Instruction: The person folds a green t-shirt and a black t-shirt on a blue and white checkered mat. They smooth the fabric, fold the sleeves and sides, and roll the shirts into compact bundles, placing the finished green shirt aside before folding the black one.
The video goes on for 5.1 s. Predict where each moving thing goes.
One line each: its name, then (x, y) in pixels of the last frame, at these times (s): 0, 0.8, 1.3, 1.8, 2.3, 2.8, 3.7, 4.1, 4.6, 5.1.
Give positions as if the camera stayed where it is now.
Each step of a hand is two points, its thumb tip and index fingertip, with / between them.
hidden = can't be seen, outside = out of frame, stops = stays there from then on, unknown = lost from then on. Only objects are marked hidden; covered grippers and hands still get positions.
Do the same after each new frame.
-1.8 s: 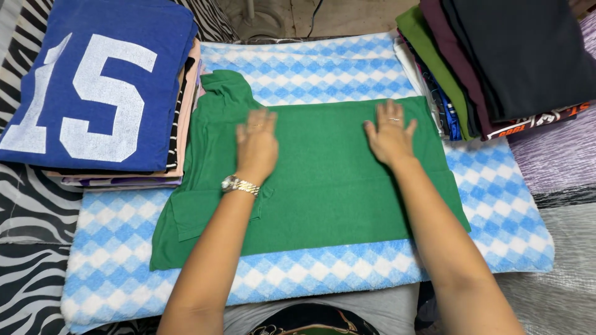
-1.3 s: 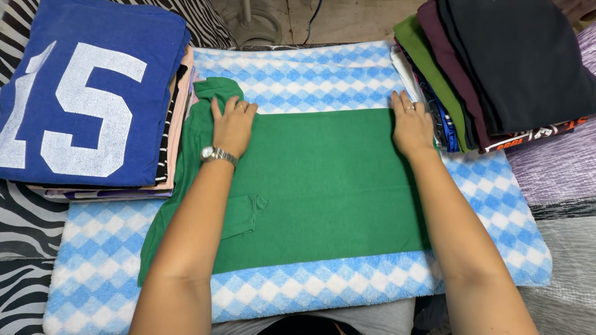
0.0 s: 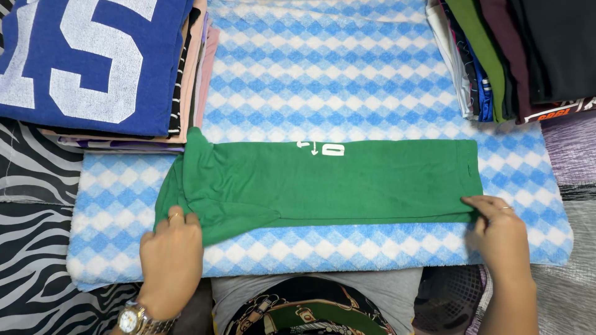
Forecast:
green t-shirt: (321, 183) (339, 185) (375, 188) (376, 186) (375, 183) (372, 188) (365, 188) (366, 183) (368, 188) (371, 185)
left hand: (191, 241)/(189, 223) (203, 180)/(190, 165) (212, 185)/(211, 190) (238, 146)/(261, 121) (223, 135)/(235, 118) (253, 220)/(242, 216) (227, 220)/(224, 226) (244, 261)/(232, 269) (245, 174)/(244, 168) (253, 172)/(240, 166)
right hand: (480, 218)/(464, 198) (493, 169)/(498, 170) (528, 180)/(549, 181) (262, 257)/(235, 244) (282, 279)/(265, 265) (277, 283)/(272, 263) (258, 176)/(264, 176) (312, 262)/(303, 252) (275, 234)/(267, 225) (275, 228)/(270, 223)

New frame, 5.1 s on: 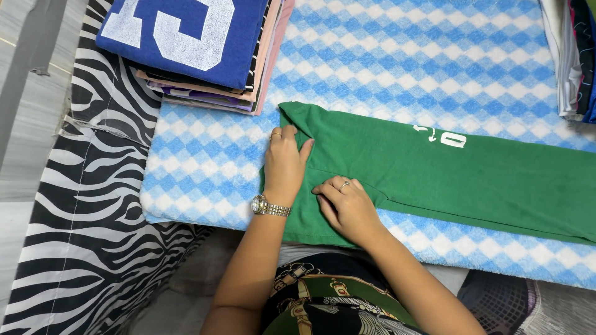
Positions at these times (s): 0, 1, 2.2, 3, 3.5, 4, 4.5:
green t-shirt: (428, 174) (439, 182) (434, 173) (433, 174) (409, 172) (407, 169) (406, 162)
left hand: (307, 142)/(296, 134) (332, 143)/(323, 110) (300, 101)/(292, 100) (333, 130)/(301, 93) (407, 160)/(413, 140) (416, 176)/(417, 134) (421, 202)/(430, 182)
right hand: (321, 198)/(317, 193) (361, 155)/(367, 124) (432, 127)/(433, 129) (361, 157)/(369, 124) (577, 173)/outside (587, 169)/outside (550, 203)/(572, 190)

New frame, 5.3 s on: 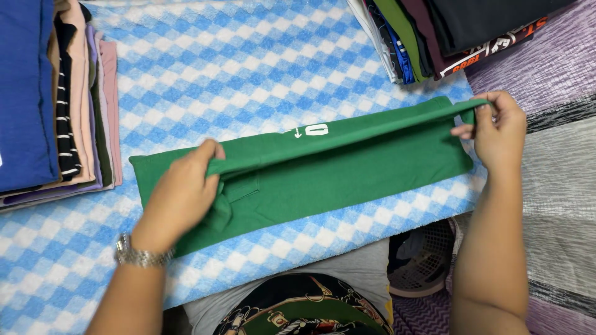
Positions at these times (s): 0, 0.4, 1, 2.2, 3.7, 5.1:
green t-shirt: (303, 177) (303, 153) (304, 166) (308, 171) (303, 168) (309, 167)
left hand: (216, 177)/(218, 158) (179, 95)/(177, 79) (168, 191)/(197, 165) (206, 275)/(202, 237) (305, 163)/(304, 153) (204, 163)/(188, 134)
right hand: (481, 103)/(473, 101) (465, 79)/(462, 76) (459, 125)/(457, 116) (271, 235)/(256, 226) (455, 102)/(457, 95) (408, 115)/(414, 91)

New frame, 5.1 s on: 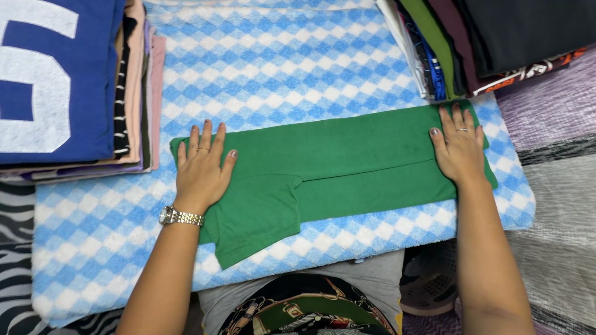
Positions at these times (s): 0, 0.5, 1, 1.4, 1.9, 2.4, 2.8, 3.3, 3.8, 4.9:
green t-shirt: (331, 169) (335, 170) (332, 167) (333, 168) (330, 171) (336, 163) (341, 163) (341, 163) (341, 172) (362, 164)
left hand: (233, 153)/(222, 124) (195, 173)/(170, 161) (200, 198)/(198, 195) (203, 169)/(188, 165) (204, 168)/(190, 157) (246, 176)/(197, 149) (196, 125)/(198, 125) (217, 137)/(212, 119) (241, 233)/(240, 211) (207, 150)/(196, 138)
right hand: (434, 130)/(442, 108) (424, 135)/(439, 113) (344, 181)/(345, 164) (232, 257)/(235, 252) (234, 282)/(227, 275) (249, 203)/(245, 163) (248, 203)/(245, 164) (248, 205)/(245, 165) (306, 223)/(280, 205) (289, 142)/(296, 127)

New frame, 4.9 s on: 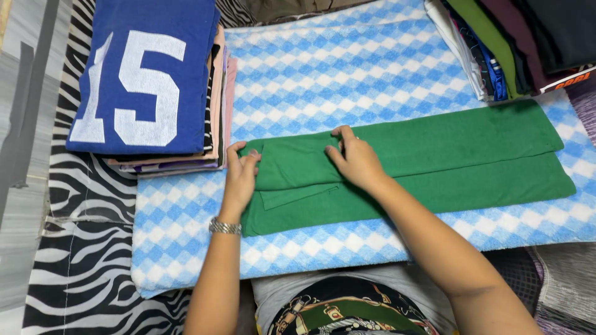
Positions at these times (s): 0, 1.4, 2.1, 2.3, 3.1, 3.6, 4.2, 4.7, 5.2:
green t-shirt: (400, 169) (393, 171) (380, 174) (380, 173) (390, 176) (395, 170) (433, 158) (454, 169) (467, 165)
left hand: (256, 154)/(248, 144) (296, 170)/(281, 144) (299, 177)/(287, 150) (289, 184)/(268, 156) (264, 219)/(254, 213) (299, 235)/(300, 227) (317, 226)/(317, 219) (354, 226)/(354, 211) (411, 175)/(400, 159)
right hand: (329, 148)/(335, 134) (302, 179)/(303, 147) (303, 190)/(295, 158) (302, 195)/(298, 161) (237, 184)/(268, 173) (265, 172)/(266, 159) (465, 127)/(457, 115) (507, 149)/(510, 138) (515, 153)/(527, 160)

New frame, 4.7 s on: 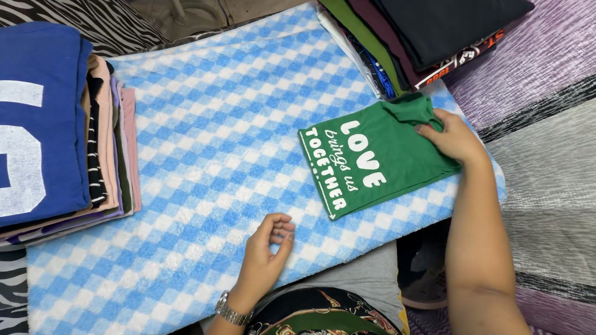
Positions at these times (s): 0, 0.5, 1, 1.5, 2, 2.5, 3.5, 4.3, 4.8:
green t-shirt: (382, 156) (389, 151) (293, 184) (296, 188) (294, 183) (320, 172) outside outside (375, 74)
left hand: (293, 237)/(291, 222) (339, 173)/(329, 158) (216, 217)/(218, 191) (259, 186)/(239, 164) (252, 190)/(199, 169) (304, 232)/(311, 203) (320, 207)/(305, 174) (319, 204)/(303, 170) (361, 234)/(365, 193)
right hand: (419, 130)/(421, 119) (426, 132)/(438, 135) (341, 161)/(350, 148) (287, 173)/(295, 143) (293, 174)/(306, 144) (307, 195)/(301, 187) outside (448, 35)/(462, 4) (431, 156)/(433, 143)

